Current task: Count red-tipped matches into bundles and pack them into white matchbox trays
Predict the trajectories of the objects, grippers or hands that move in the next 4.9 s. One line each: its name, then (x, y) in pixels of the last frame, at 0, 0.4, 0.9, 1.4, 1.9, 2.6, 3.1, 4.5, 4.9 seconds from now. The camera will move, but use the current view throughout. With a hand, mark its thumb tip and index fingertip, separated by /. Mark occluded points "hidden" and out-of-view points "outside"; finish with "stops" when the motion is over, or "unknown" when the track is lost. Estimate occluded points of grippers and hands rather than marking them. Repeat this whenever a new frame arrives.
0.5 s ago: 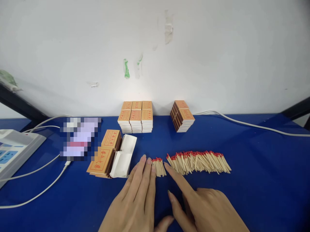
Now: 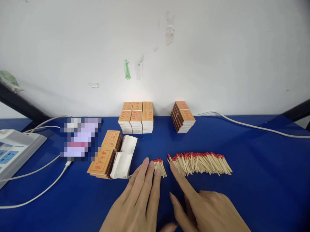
red-tipped match: (170, 162) (168, 164) (168, 164) (167, 165) (168, 165) (166, 166) (165, 166) hidden hidden
left hand: (172, 214)/(159, 173) (168, 212)/(160, 174) (168, 212)/(160, 174) (168, 211)/(160, 174) (182, 218)/(172, 180) (171, 204)/(169, 171) (176, 212)/(170, 177) (176, 212)/(170, 178) (173, 214)/(168, 180)
right hand: (177, 194)/(172, 161) (177, 194)/(171, 161) (177, 194)/(170, 161) (178, 196)/(170, 163) (187, 200)/(166, 172) (187, 204)/(166, 183) (188, 201)/(165, 166) (182, 184)/(168, 163) (180, 187)/(172, 172)

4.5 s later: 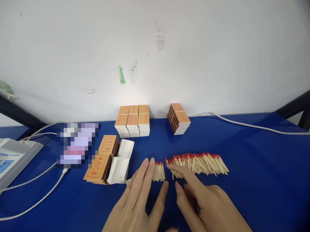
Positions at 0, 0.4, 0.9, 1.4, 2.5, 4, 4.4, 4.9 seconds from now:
left hand: (174, 216)/(168, 181) (171, 217)/(166, 183) (172, 217)/(165, 186) (170, 213)/(165, 187) (173, 219)/(167, 185) (175, 221)/(169, 184) (163, 209)/(168, 184) (172, 214)/(167, 184)
right hand: (179, 187)/(165, 166) (178, 190)/(170, 174) (178, 191)/(167, 168) (177, 202)/(165, 168) (173, 188)/(164, 159) (178, 194)/(167, 165) (175, 197)/(166, 165) (175, 194)/(167, 166)

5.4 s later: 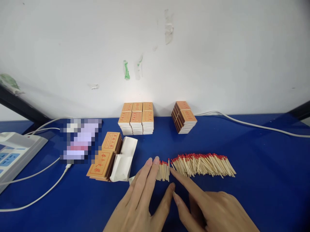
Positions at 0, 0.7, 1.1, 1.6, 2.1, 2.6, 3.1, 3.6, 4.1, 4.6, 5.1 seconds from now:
left hand: (178, 218)/(172, 184) (179, 222)/(168, 184) (178, 224)/(168, 182) (175, 222)/(169, 179) (174, 219)/(169, 173) (171, 220)/(174, 179) (173, 222)/(175, 178) (173, 224)/(173, 177) (173, 224)/(174, 175) (174, 217)/(176, 173) (169, 196)/(171, 170)
right hand: (180, 196)/(170, 168) (176, 185)/(169, 161) (178, 188)/(170, 163) (177, 190)/(170, 174) (177, 190)/(169, 168) (182, 183)/(175, 175) (181, 182)/(173, 172) (185, 180)/(176, 168) (181, 184)/(170, 168) (187, 183)/(175, 173) (186, 185)/(177, 180)

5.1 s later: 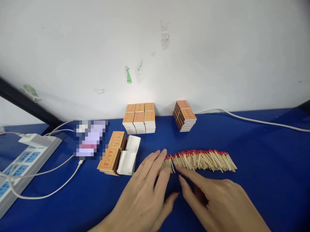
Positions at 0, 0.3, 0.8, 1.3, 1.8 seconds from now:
left hand: (170, 188)/(172, 164) (169, 175)/(178, 161) (172, 173)/(181, 158) (169, 175)/(179, 158) (163, 180)/(175, 161)

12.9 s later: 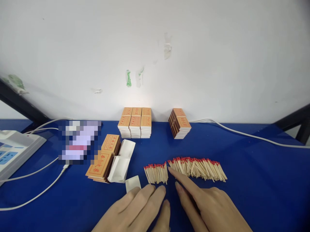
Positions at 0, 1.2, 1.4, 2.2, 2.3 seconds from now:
left hand: (160, 220)/(168, 205) (171, 227)/(166, 181) (173, 224)/(167, 180) (158, 204)/(156, 181) (157, 204)/(155, 180)
right hand: (182, 187)/(168, 169) (174, 182)/(165, 164) (174, 182)/(165, 164) (176, 185)/(166, 168) (176, 186)/(165, 168)

